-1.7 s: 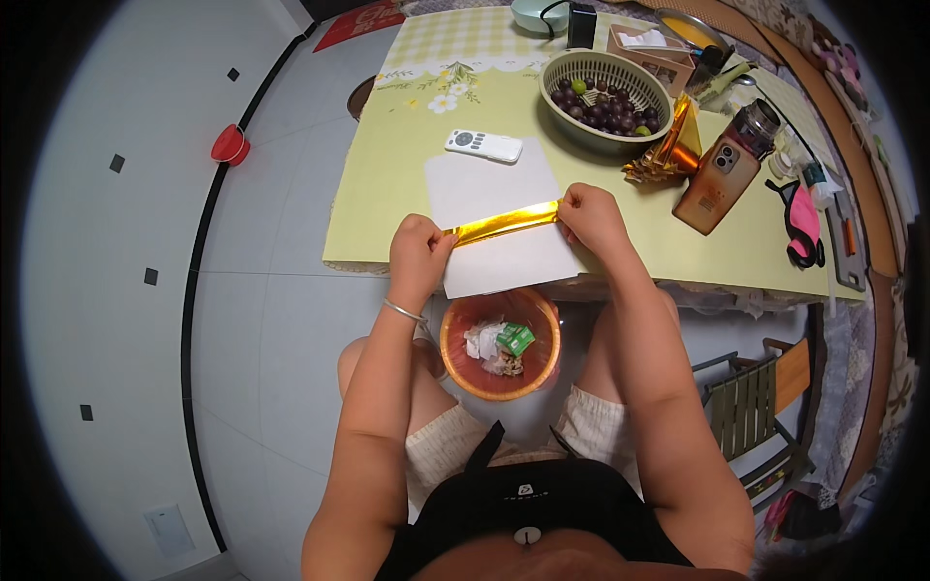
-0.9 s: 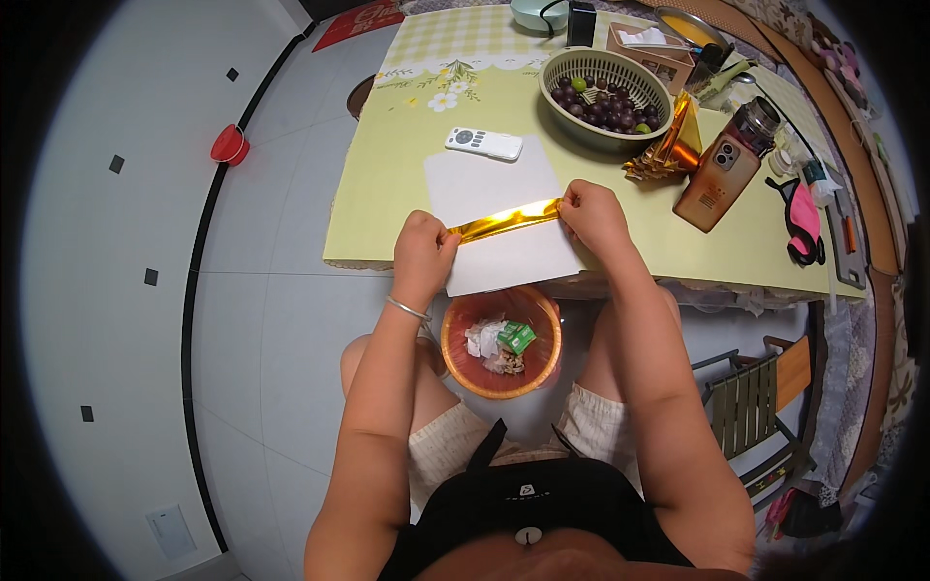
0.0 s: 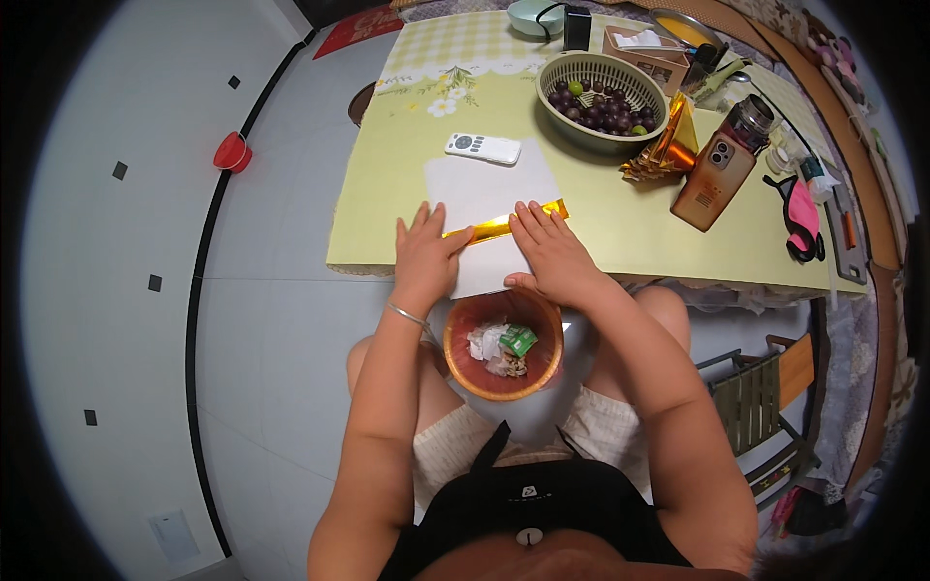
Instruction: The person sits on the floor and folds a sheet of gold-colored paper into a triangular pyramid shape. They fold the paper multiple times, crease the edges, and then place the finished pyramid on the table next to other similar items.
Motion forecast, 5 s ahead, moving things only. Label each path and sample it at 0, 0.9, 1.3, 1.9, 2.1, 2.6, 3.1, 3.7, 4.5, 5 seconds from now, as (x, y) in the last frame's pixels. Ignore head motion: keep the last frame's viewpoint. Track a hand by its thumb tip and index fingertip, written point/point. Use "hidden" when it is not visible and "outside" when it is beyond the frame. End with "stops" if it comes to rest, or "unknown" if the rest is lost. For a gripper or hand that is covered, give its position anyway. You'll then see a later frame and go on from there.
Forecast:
gold foil paper sheet: (498, 227) (502, 222) (495, 224) (491, 223) (505, 217) (506, 217) (522, 217) (521, 187) (500, 215) (511, 225)
left hand: (457, 248)/(469, 227) (521, 280)/(482, 216) (494, 275)/(452, 219) (544, 260)/(515, 206) (503, 263)/(463, 215) (510, 256)/(474, 213) (526, 235)/(507, 221) (492, 190)/(488, 192) (445, 209)/(461, 215) (480, 269)/(489, 259)
right hand: (508, 281)/(514, 217) (508, 296)/(506, 218) (521, 288)/(533, 207) (524, 281)/(530, 201) (529, 285)/(542, 201) (526, 280)/(542, 199) (583, 172)/(563, 187) (579, 169)/(559, 174) (548, 232)/(527, 214) (526, 258)/(529, 258)

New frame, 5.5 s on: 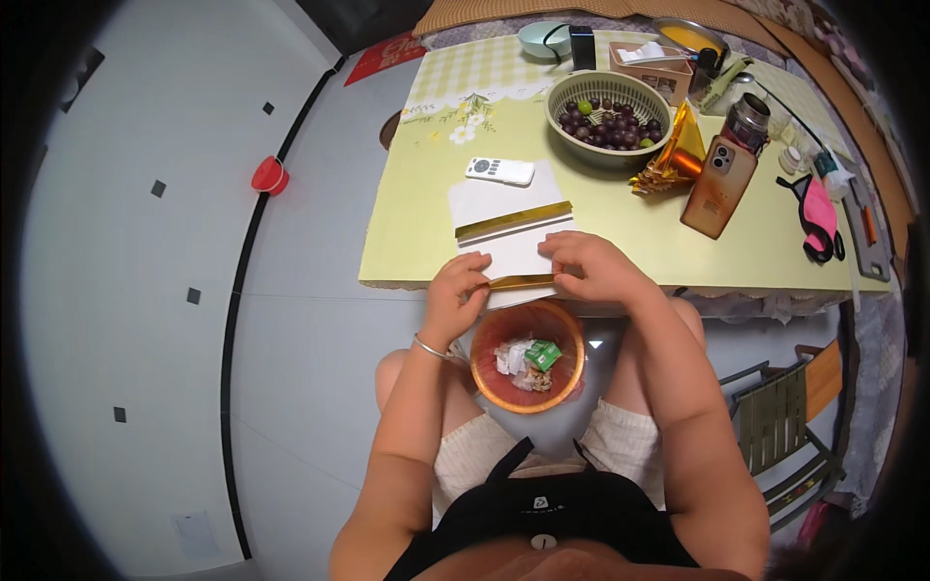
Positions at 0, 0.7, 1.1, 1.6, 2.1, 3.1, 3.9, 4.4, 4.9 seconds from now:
left hand: (481, 290)/(485, 284) (473, 261)/(474, 259) (474, 262)/(476, 251) (477, 269)/(479, 263) (474, 267)/(473, 264) (467, 264)/(462, 255) (545, 296)/(513, 243) (545, 295)/(514, 243) (545, 298)/(524, 246)
right hand: (563, 276)/(564, 275) (554, 234)/(560, 233) (548, 226)/(558, 227) (545, 235)/(554, 234) (552, 233)/(560, 233) (549, 225)/(561, 225) (544, 220)/(554, 219) (545, 219)/(554, 217) (539, 223)/(543, 199)

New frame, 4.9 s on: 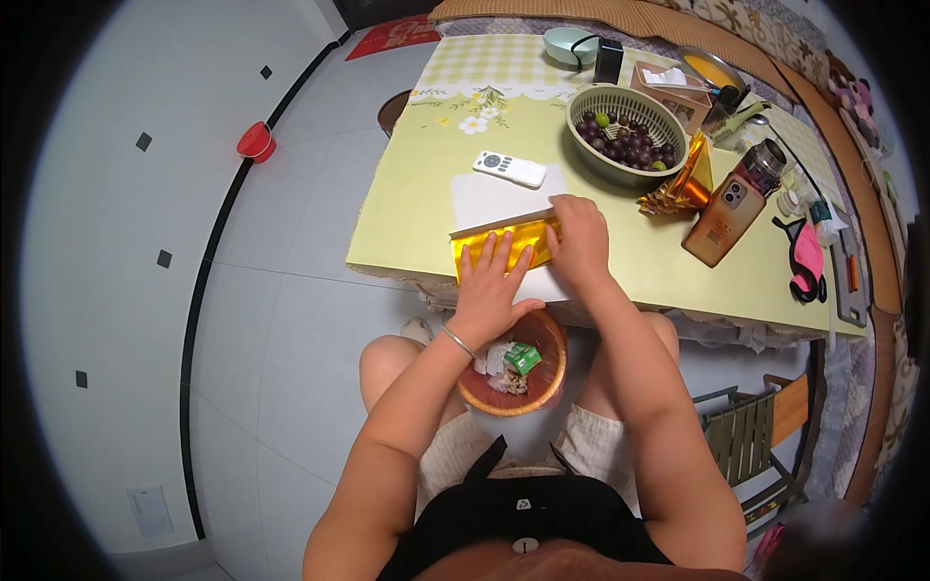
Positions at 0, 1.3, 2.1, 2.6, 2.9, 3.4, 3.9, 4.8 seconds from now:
gold foil paper sheet: (511, 241) (510, 241) (505, 236) (510, 234) (497, 239) (492, 235) stops
left hand: (541, 303)/(526, 248) (473, 280)/(480, 244) (448, 245)/(453, 233) (477, 256)/(477, 240) (519, 281)/(518, 272) (511, 260)/(501, 265) (511, 258)/(499, 264) (508, 253)/(499, 260)
right hand: (545, 227)/(553, 204) (530, 277)/(554, 221) (557, 264)/(554, 240) (559, 268)/(559, 248) (542, 277)/(543, 274) (547, 253)/(555, 252) (546, 252)/(559, 254) (522, 282)/(517, 240)

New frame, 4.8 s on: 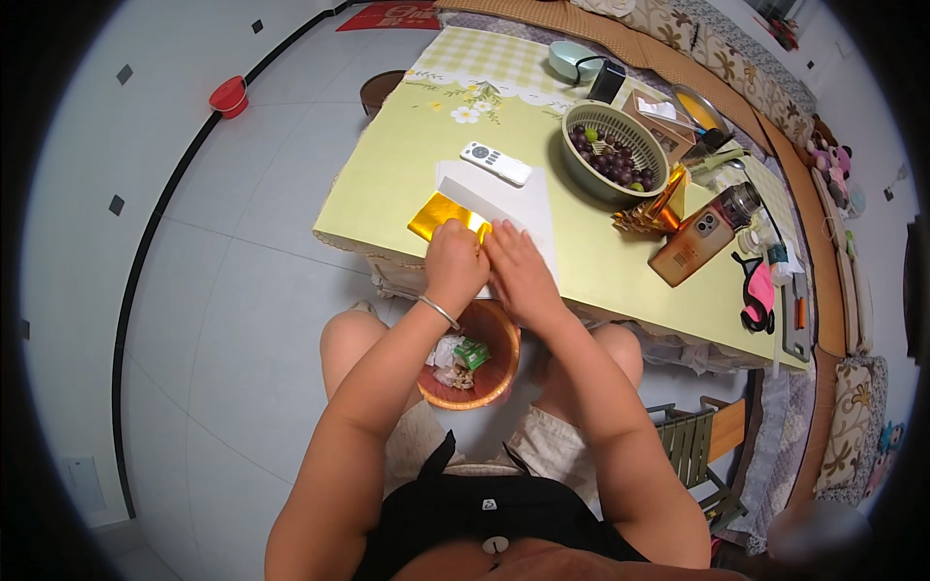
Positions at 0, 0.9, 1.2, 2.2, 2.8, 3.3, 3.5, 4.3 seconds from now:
gold foil paper sheet: (468, 219) (470, 239) (470, 247) (487, 244) stops
left hand: (481, 244)/(472, 250) (442, 265)/(449, 243) (434, 266)/(445, 252) (451, 247)/(446, 239) (456, 238)/(443, 238) (457, 237)/(445, 239) (458, 239)/(444, 239) (453, 276)/(463, 248)
right hand: (492, 276)/(495, 232) (481, 315)/(469, 266) (500, 296)/(487, 273) (492, 268)/(503, 269) (494, 261)/(501, 249) (493, 261)/(486, 235) stops

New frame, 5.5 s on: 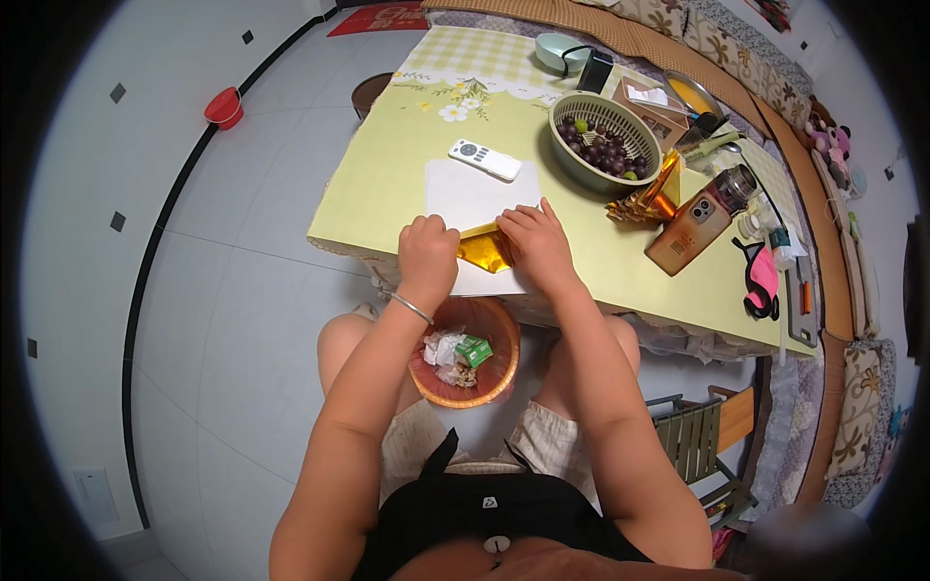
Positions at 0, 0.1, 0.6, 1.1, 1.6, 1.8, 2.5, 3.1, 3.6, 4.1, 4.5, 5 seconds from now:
left hand: (453, 243)/(452, 245) (457, 247)/(458, 240) (465, 267)/(478, 232) (466, 288)/(488, 237) (464, 306)/(504, 266) (470, 312)/(502, 267) (506, 293)/(485, 229) (493, 285)/(466, 225) (489, 284)/(464, 225) (499, 293)/(480, 230) (498, 285)/(478, 225) (497, 285)/(476, 225)
right hand: (512, 239)/(500, 219) (510, 239)/(502, 219) (513, 241)/(505, 217) (518, 238)/(516, 208) (509, 247)/(517, 207) (504, 259)/(518, 207) (490, 264)/(490, 222) (493, 261)/(501, 215) (498, 252)/(515, 208) (479, 278)/(487, 221) (481, 265)/(492, 216) (494, 260)/(509, 214)

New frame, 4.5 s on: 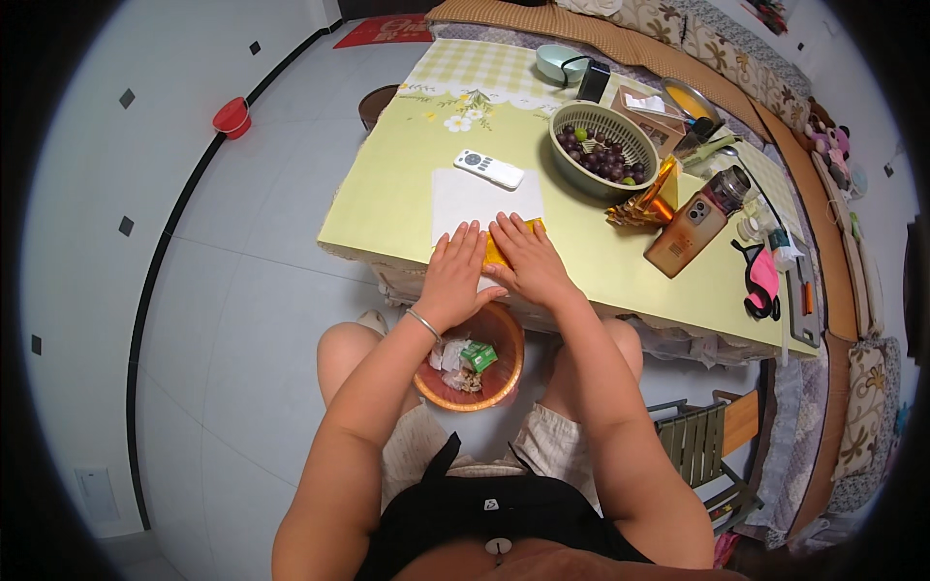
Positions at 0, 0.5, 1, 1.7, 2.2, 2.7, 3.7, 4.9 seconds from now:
left hand: (501, 289)/(481, 232) (500, 289)/(479, 232) (495, 289)/(481, 233) (499, 290)/(481, 233) (500, 290)/(481, 233) (497, 292)/(485, 237) (492, 265)/(483, 233) (497, 274)/(483, 233)
right hand: (484, 270)/(495, 223) (498, 265)/(511, 221) (488, 273)/(495, 225) (490, 262)/(506, 219) (507, 257)/(520, 220) (509, 260)/(519, 221) (513, 260)/(519, 221) (503, 268)/(515, 223)

